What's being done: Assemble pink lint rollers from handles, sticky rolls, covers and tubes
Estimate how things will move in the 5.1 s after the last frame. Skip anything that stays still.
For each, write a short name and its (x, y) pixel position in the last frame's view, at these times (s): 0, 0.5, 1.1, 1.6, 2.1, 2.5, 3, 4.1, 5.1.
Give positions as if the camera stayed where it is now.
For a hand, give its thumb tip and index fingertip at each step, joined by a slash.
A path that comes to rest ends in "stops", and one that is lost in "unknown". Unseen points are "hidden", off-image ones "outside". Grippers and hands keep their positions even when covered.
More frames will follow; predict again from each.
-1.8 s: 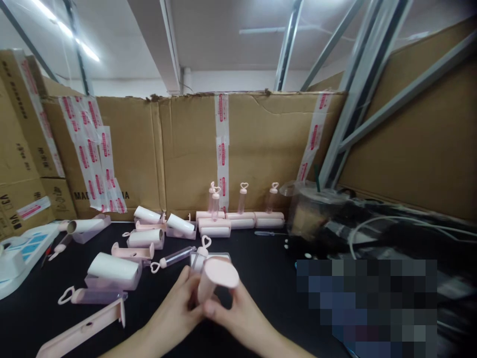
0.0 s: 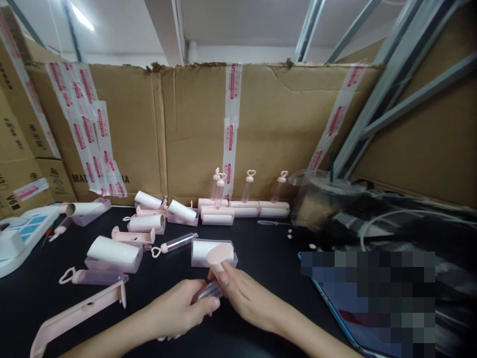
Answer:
pink roller frame: (221, 266) (225, 279) (209, 294) stops
clear purple handle with heart loop: (203, 295) (202, 302) (183, 320) (180, 323) stops
white sticky roll: (207, 252) (207, 252) (207, 252) (232, 244) (215, 248) (200, 249) (197, 246) (180, 242) (219, 236)
round pink end cap: hidden hidden hidden hidden hidden (218, 261) (217, 227) hidden hidden
round pink end cap: hidden hidden hidden hidden (241, 272) (241, 272) (241, 272) (221, 248) hidden
left hand: (215, 298)/(210, 310) (216, 311)/(201, 313) (202, 303)/(175, 306) (200, 266)/(187, 270) (214, 261)/(201, 225) (192, 261)/(192, 238) (192, 257)/(187, 229) (182, 234)/(177, 230) (198, 265)/(186, 231)
right hand: (219, 271)/(214, 287) (226, 249)/(212, 256) (233, 246)/(225, 229) (218, 242)/(218, 239) (239, 222)/(230, 208) (223, 250)/(217, 248) (225, 231)/(216, 224) (223, 243)/(226, 239) (234, 230)/(223, 229)

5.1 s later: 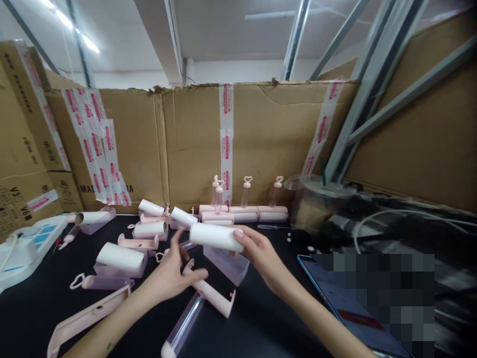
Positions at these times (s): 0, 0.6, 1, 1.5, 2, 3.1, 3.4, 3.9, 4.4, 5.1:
pink roller frame: (210, 292) (210, 295) (214, 270) (195, 285) (199, 287) (198, 288) (197, 279) (190, 272) (224, 235) (220, 262)
clear purple handle with heart loop: (185, 322) (184, 327) (217, 317) (183, 322) (192, 322) (192, 324) (192, 317) (191, 311) (231, 208) (222, 232)
white sticky roll: (217, 237) (222, 245) (212, 253) (198, 267) (198, 266) (198, 270) (196, 262) (190, 254) (224, 249) (221, 278)
clear purple roller cover: (227, 264) (227, 264) (227, 264) (227, 264) (227, 264) (227, 264) (227, 264) (227, 264) (227, 264) (221, 287)
left hand: (199, 267)/(187, 235) (198, 259)/(199, 261) (189, 245)/(195, 245) (192, 245)/(194, 253) (191, 246)/(195, 257) (197, 250)/(187, 259) (194, 246)/(186, 253) (187, 240)/(187, 246) (201, 260)/(192, 239) (210, 288)/(201, 261)
right hand: (231, 232)/(222, 232) (235, 238)/(228, 233) (223, 253)/(215, 236) (211, 279)/(203, 244) (215, 258)/(221, 275) (214, 260)/(228, 278) (226, 256)/(224, 255) (216, 276)/(204, 250) (230, 239)/(225, 232) (227, 270)/(222, 258)

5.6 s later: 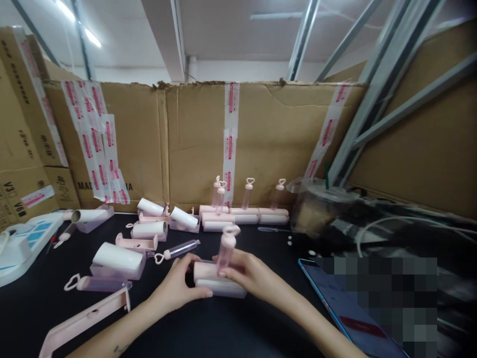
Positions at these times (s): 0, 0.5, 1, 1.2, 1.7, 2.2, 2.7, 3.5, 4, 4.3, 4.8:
pink roller frame: (215, 271) (254, 247) (251, 220) (257, 222) stops
clear purple handle with heart loop: (226, 251) (263, 226) (257, 203) stops
white sticky roll: (219, 285) (256, 259) (251, 228) (257, 230) stops
clear purple roller cover: (221, 292) (257, 264) (252, 232) (257, 235) stops
pink roller frame: (87, 318) (87, 318) (87, 318) (87, 318) (105, 310) (201, 291) (201, 264) (235, 255) (234, 259) (235, 259) (229, 256)
clear purple handle with heart loop: (180, 250) (180, 250) (180, 250) (180, 250) (184, 258) (228, 251) (198, 254) (203, 265) (204, 268) (204, 269) (204, 281)
left hand: (209, 290)/(203, 262) (210, 291)/(197, 251) (210, 303)/(210, 274) (209, 304)/(209, 277) (93, 308)/(115, 286) (196, 277)/(203, 278) (188, 257)/(195, 246) (203, 271)/(201, 270) (205, 275)/(204, 272) (205, 276)/(203, 277) (210, 276)/(209, 291)
right hand: (221, 271)/(216, 267) (253, 243)/(256, 243) (254, 220)/(258, 209) (238, 225)/(239, 210) (193, 265)/(191, 256) (227, 250)/(226, 244) (212, 275)/(207, 242) (230, 251)/(224, 233) (225, 258)/(215, 238) (227, 259)/(214, 246) (226, 269)/(216, 243)

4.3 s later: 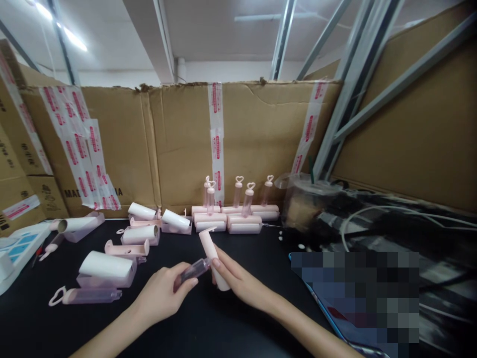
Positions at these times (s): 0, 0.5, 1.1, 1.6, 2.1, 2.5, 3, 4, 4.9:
pink roller frame: (214, 261) (207, 257) (207, 265) (226, 262) (237, 305) stops
clear purple handle with heart loop: (192, 271) (191, 284) (192, 295) (209, 275) (214, 293) (212, 305) stops
white sticky roll: (176, 220) (176, 220) (176, 220) (176, 220) (174, 220) (187, 246) (182, 250) (169, 253) (168, 258)
clear purple roller cover: (175, 229) (175, 229) (175, 229) (175, 229) (172, 230) (188, 262) (185, 268) stops
left hand: (194, 278)/(193, 279) (199, 278)/(199, 293) (196, 279)/(201, 312) (196, 285)/(195, 261) (205, 311)/(212, 287) (191, 276)/(198, 273) (180, 252)/(168, 230) (181, 255)/(167, 240) (177, 249)/(176, 240)
right hand: (215, 260)/(203, 248) (214, 270)/(205, 244) (219, 283)/(205, 252) (226, 255)/(220, 251) (178, 232)/(176, 208) (193, 260)/(186, 234) (188, 263)/(186, 238) (189, 271)/(191, 261) (173, 245)/(179, 248)

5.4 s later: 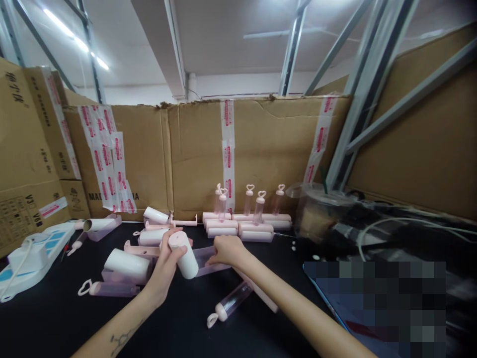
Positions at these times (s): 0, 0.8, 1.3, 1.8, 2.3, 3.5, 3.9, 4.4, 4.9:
pink roller frame: (259, 291) hidden hidden hidden hidden (244, 245) (221, 273) (224, 289) (213, 294)
clear purple handle with heart loop: (232, 302) (232, 302) (232, 302) (232, 302) (232, 302) (222, 277) (206, 315) (218, 327) (202, 332)
white sticky roll: (184, 256) (188, 250) (189, 250) (188, 250) (193, 256) (248, 230) (221, 251) (224, 271) (210, 278)
left hand: (185, 243)/(180, 230) (175, 237)/(178, 235) (178, 239)/(177, 238) (176, 240)/(172, 239) (183, 245)/(185, 244) (220, 301)/(213, 258) (205, 262)/(200, 248) (210, 283)/(207, 252) (207, 267)/(207, 262)
right hand: (208, 266)/(217, 258) (208, 238)/(200, 235) (213, 245)/(206, 237) (216, 250)/(207, 242) (218, 246)/(209, 239) (247, 229)/(243, 225) (219, 255)/(221, 244) (223, 277)/(225, 268) (215, 282)/(213, 263)

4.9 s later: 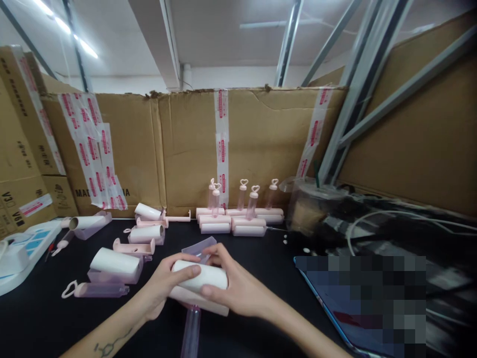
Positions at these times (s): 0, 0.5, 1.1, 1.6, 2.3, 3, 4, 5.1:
pink roller frame: (198, 300) (196, 287) (203, 287) (200, 285) (198, 285) (195, 279) (213, 263) (209, 230)
clear purple handle with heart loop: (191, 333) (196, 321) (205, 323) (199, 330) (204, 319) (222, 320) (221, 241) (216, 206)
white sticky roll: (200, 276) (196, 266) (199, 266) (198, 266) (196, 266) (198, 258) (219, 279) (209, 240)
clear purple roller cover: (199, 248) (199, 248) (199, 248) (199, 248) (199, 248) (199, 248) (220, 289) (210, 245)
left hand: (198, 264)/(199, 258) (192, 255)/(191, 261) (195, 257)/(192, 264) (195, 260)/(191, 264) (191, 254)/(192, 261) (178, 238)/(198, 249) (204, 292)/(193, 247) (163, 270)/(169, 233)
right hand: (206, 280)/(204, 260) (217, 252)/(215, 272) (216, 249)/(215, 265) (217, 249)/(216, 272) (223, 259)/(210, 238) (218, 281)/(200, 272) (215, 267)/(216, 264) (208, 232)/(210, 219)

